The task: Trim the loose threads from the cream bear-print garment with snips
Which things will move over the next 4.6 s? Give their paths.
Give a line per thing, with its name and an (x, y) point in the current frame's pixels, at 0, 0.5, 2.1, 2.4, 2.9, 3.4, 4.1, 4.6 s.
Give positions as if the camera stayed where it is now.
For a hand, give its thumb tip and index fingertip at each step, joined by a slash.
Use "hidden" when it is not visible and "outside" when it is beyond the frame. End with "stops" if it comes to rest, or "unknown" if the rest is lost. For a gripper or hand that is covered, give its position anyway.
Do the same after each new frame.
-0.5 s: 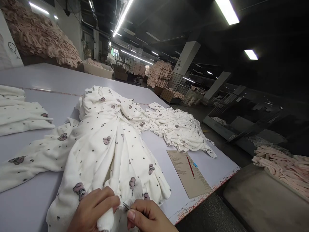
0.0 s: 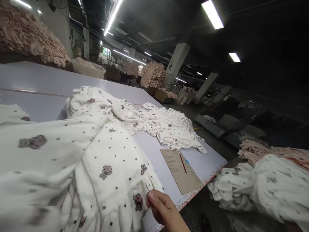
green-handled thread snips: (136, 202) (151, 194) hidden (162, 184) (157, 189) (170, 170) (162, 187) (162, 188)
cream bear-print garment: (90, 168) (88, 159) (128, 159) (131, 162) (125, 160) (129, 164) stops
right hand: (149, 193)/(148, 208) (152, 193)/(143, 202) unknown

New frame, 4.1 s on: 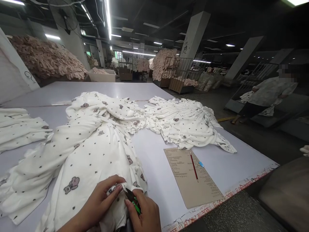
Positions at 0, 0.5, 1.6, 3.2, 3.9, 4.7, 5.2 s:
green-handled thread snips: (134, 202) (132, 203) (130, 193) (159, 187) (141, 207) (137, 198) (140, 191)
cream bear-print garment: (97, 171) (96, 171) (94, 170) (90, 168) (95, 171) stops
left hand: (123, 184)/(127, 186) (124, 184)/(125, 188) (121, 179)/(117, 189) (101, 178)/(108, 162) unknown
right hand: (128, 200)/(129, 200) (125, 199)/(125, 200) (128, 194)/(124, 206) (156, 184)/(157, 195) (126, 218)/(136, 193) (126, 197)/(126, 192) (134, 186)/(132, 194)

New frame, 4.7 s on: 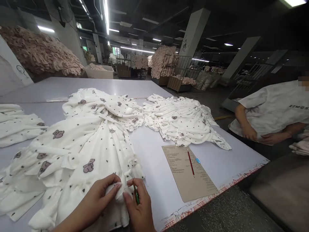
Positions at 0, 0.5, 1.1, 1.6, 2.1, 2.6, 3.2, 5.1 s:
green-handled thread snips: (136, 193) (139, 186) (138, 189) (141, 193) (131, 200) (133, 195) (133, 197) hidden
cream bear-print garment: (94, 168) (93, 169) (93, 169) (93, 169) (94, 168) (94, 168) (94, 167) (69, 165)
left hand: (122, 181)/(121, 189) (121, 184)/(121, 191) (124, 183)/(123, 192) (119, 172)/(120, 179) (122, 177)/(120, 185) (125, 182)/(125, 190) (115, 191)/(120, 197) unknown
right hand: (125, 191)/(126, 187) (133, 181)/(132, 189) (132, 185)/(131, 190) (133, 189)/(132, 192) (126, 195)/(124, 198) (128, 190)/(125, 197) (134, 188)/(134, 203) unknown

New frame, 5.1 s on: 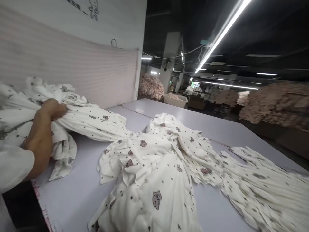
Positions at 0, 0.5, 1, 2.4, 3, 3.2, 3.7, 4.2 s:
cream bear-print garment: (150, 190) (143, 183) (152, 201) (164, 213) (160, 211) stops
left hand: (86, 101)/(87, 117) (141, 181)/(142, 190) outside outside outside outside outside outside

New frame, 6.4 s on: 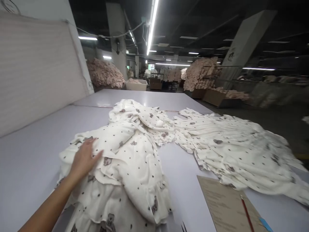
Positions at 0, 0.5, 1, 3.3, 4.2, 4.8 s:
green-handled thread snips: hidden hidden (180, 231) (173, 201) (163, 205) (166, 213)
cream bear-print garment: (118, 174) (111, 176) (120, 179) (123, 176) (119, 176) (119, 176)
left hand: (101, 152)/(95, 143) (109, 183)/(108, 172) (123, 208)/(128, 199) (132, 192)/(135, 174) (149, 194)/(142, 203) (150, 206)/(147, 210)

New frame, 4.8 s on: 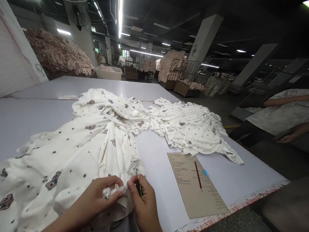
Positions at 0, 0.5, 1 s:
green-handled thread snips: (139, 188) (138, 201) (138, 198)
right hand: (130, 181)/(129, 189) (129, 199)/(127, 198) (131, 194)/(128, 202)

